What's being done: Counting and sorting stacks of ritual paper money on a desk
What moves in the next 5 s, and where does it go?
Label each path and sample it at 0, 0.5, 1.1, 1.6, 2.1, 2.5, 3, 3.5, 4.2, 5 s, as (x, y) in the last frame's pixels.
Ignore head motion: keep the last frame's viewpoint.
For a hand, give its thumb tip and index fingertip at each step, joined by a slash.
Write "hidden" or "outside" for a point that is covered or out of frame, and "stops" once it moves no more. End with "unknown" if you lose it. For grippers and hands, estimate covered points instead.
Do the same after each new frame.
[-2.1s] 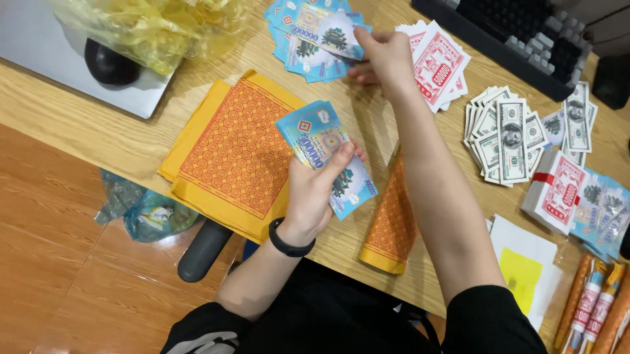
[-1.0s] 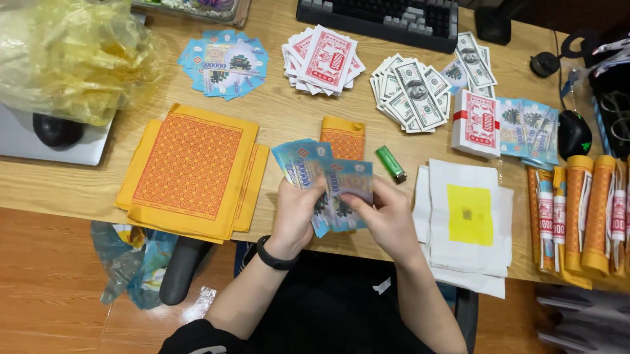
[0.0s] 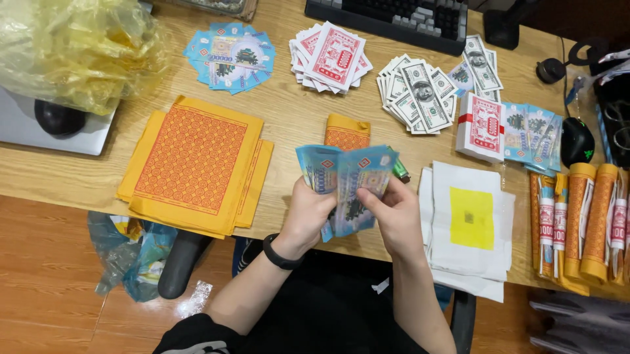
stack of blue ritual banknotes: (323, 187) (331, 187) (322, 181) (326, 179) (331, 181) (345, 197) (344, 196) (338, 195) (349, 219) (238, 143)
small batch of blue ritual banknotes: (364, 189) (380, 185) (388, 173) (361, 198) (426, 207) (410, 226) (411, 222) (407, 195) (370, 134) (335, 75)
left hand: (361, 186)/(349, 170) (340, 159)/(347, 165) (339, 169)/(339, 170) (340, 173)/(338, 166) (347, 183)/(345, 171) (357, 199)/(356, 180) (354, 189)/(353, 178) (361, 184)/(355, 169) (348, 237)/(363, 189) (254, 126)/(258, 119)
right hand: (358, 191)/(365, 173) (373, 179)/(376, 177) (385, 178)/(405, 156) (351, 190)/(363, 190) (431, 203)/(449, 173) (409, 225)/(417, 202) (382, 216)/(386, 186) (390, 199)/(394, 169) (368, 226)/(349, 212) (364, 63)/(359, 68)

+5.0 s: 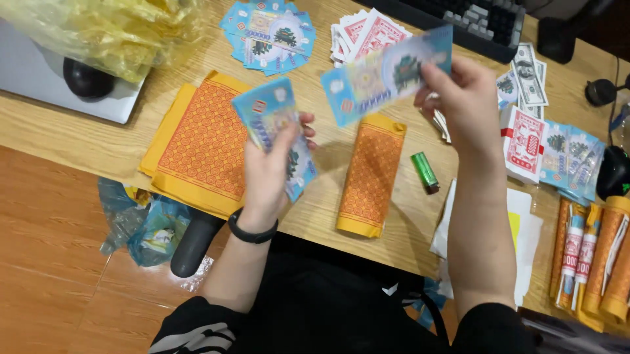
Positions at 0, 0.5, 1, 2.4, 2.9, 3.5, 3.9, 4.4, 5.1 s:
stack of blue ritual banknotes: (277, 138) (197, 100) (236, 112) (389, 212) (386, 212) (392, 217) (390, 216) (398, 225) (405, 242)
small batch of blue ritual banknotes: (388, 76) (275, 24) (279, 36) stops
small batch of blue ritual banknotes: hidden hidden hidden (417, 224) (463, 234) (422, 244) (441, 225) (483, 266) (514, 261)
left hand: (296, 122)/(301, 114) (207, 84)/(209, 85) (258, 98)/(250, 91) (425, 237)/(412, 203) (413, 207)/(408, 206) (425, 238)/(418, 217) (421, 231)/(416, 213) (414, 229)/(409, 232) (428, 240)/(432, 242)
right hand: (424, 68)/(416, 71) (298, 12)/(303, 20) outside (409, 224)/(422, 208) (467, 229)/(485, 220) (424, 230)/(429, 224) (430, 224)/(441, 217) (495, 264)/(498, 262) (525, 270)/(548, 226)

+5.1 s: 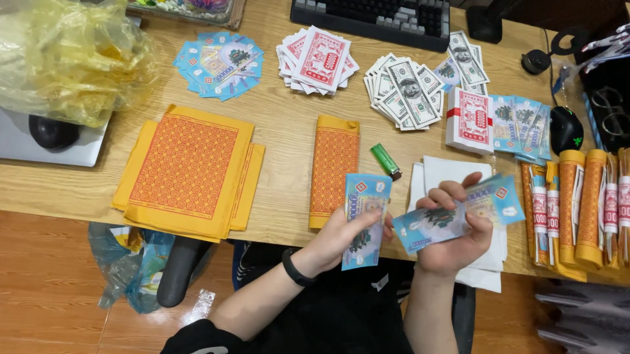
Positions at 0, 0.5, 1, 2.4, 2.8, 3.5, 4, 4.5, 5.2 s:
stack of blue ritual banknotes: (364, 220) (371, 218) (366, 214) (299, 174) (302, 174) (322, 187) (285, 168) (297, 179) (298, 183)
small batch of blue ritual banknotes: (458, 214) (458, 209) (462, 207) (369, 184) (370, 187) (335, 44) (220, 52) (220, 64) (224, 63)
left hand: (382, 213)/(389, 216) (394, 238)/(393, 215) (389, 227)/(386, 209) (333, 183)/(321, 164) (332, 179)/(320, 163) (335, 180)/(344, 177) (301, 177)/(309, 170) (318, 193)/(317, 180) (318, 172)/(312, 164)
right hand: (467, 220)/(479, 177) (465, 215)/(472, 175) (449, 217)/(455, 185) (409, 194)/(407, 191) (414, 202)/(414, 199) (369, 68)/(385, 75) (248, 61)/(256, 65) (242, 68)/(249, 75) (300, 195)/(303, 156)

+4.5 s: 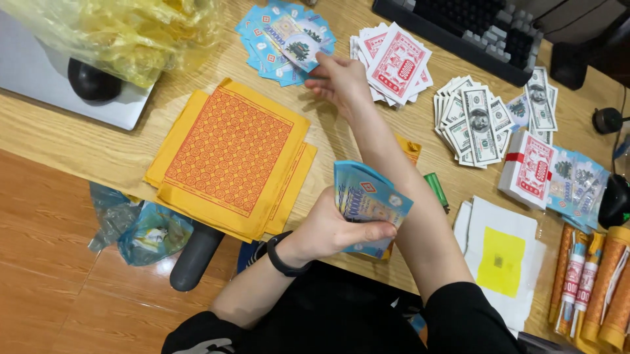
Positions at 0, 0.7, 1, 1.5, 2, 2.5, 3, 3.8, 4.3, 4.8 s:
stack of blue ritual banknotes: (368, 207) (366, 211) (383, 219) (387, 222) (399, 230) (391, 222) (393, 222) (395, 228) (406, 237) (418, 247)
small batch of blue ritual banknotes: hidden hidden (451, 207) (427, 233) (457, 225) (439, 241) (422, 240) (441, 237) (445, 256) (484, 269)
left hand: (392, 232)/(390, 215) (388, 203)/(379, 188) (406, 206)/(397, 202) (423, 230)/(409, 206) (418, 218)/(412, 219) (430, 233)/(417, 217) (424, 243)/(417, 222) (436, 233)/(428, 232) (442, 241)/(434, 237) (452, 244)/(445, 243)
right hand: (317, 53)/(318, 60) (370, 229)/(387, 188) (464, 200)/(472, 197) (432, 239)/(442, 222) (468, 226)/(469, 224) (429, 247)/(443, 231) (423, 234)/(429, 222) (442, 237)/(457, 217) (446, 252)/(460, 229) (474, 262)/(478, 230)

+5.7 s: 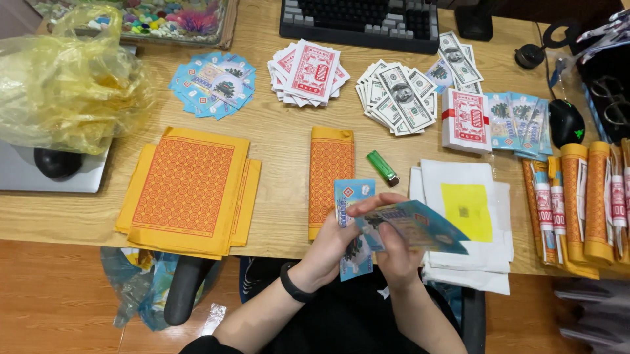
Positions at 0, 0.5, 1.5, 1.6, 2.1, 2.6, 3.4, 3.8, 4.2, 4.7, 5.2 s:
stack of blue ritual banknotes: (354, 226) (340, 213) (318, 212) (293, 201) (255, 178) (287, 174) (286, 168) (296, 176) (358, 221) (365, 229) (370, 235)
small batch of blue ritual banknotes: (411, 226) (411, 218) (348, 236) (336, 224) (313, 101) (227, 65) (222, 73) stops
left hand: (369, 216)/(368, 202) (366, 206)/(361, 198) (343, 217)/(339, 206) (326, 205)/(315, 185) (260, 163)/(262, 152) (296, 168)/(303, 164) (293, 167)/(298, 160) (308, 168)/(301, 159) (371, 204)/(369, 202) (393, 229)/(384, 214) (400, 244)/(390, 222)
right hand: (376, 225)/(379, 198) (376, 224)/(375, 200) (335, 250)/(329, 255) (333, 249)/(334, 244) (340, 118)/(342, 122) (238, 47)/(241, 51) (237, 37)/(245, 43) (310, 119)/(299, 129) (367, 214)/(377, 193) (404, 233)/(408, 227) (396, 227)/(394, 229)

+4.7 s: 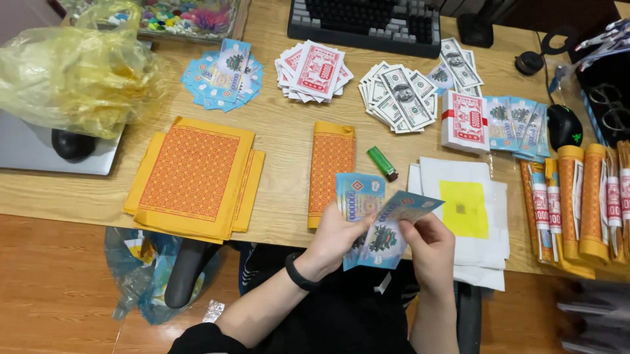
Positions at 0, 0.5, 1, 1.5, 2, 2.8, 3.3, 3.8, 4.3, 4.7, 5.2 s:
stack of blue ritual banknotes: (360, 216) (365, 222) (356, 216) (358, 216) (355, 215) (355, 219) (352, 213) (357, 216) (360, 218) (365, 215) (368, 230)
small batch of blue ritual banknotes: (396, 228) (391, 226) (410, 212) (389, 225) (393, 222) (400, 215) (404, 209) (406, 215) (406, 221) (423, 230) (471, 229)
left hand: (386, 215)/(378, 202) (393, 230)/(384, 210) (380, 215)/(371, 206) (390, 224)/(380, 208) (382, 222)/(373, 203) (380, 211)/(378, 206) (373, 208)/(366, 201) (380, 208)/(374, 207) (381, 210)/(377, 210) (381, 215)/(380, 210) (383, 230)/(381, 213)
right hand: (398, 222)/(402, 215) (390, 214)/(388, 217) (414, 219)/(425, 205) (387, 224)/(393, 209) (392, 223)/(399, 208) (400, 214)/(404, 205) (407, 210)/(414, 197) (394, 217)/(409, 203) (392, 217)/(407, 208) (412, 229)/(402, 208) (457, 226)/(471, 197)

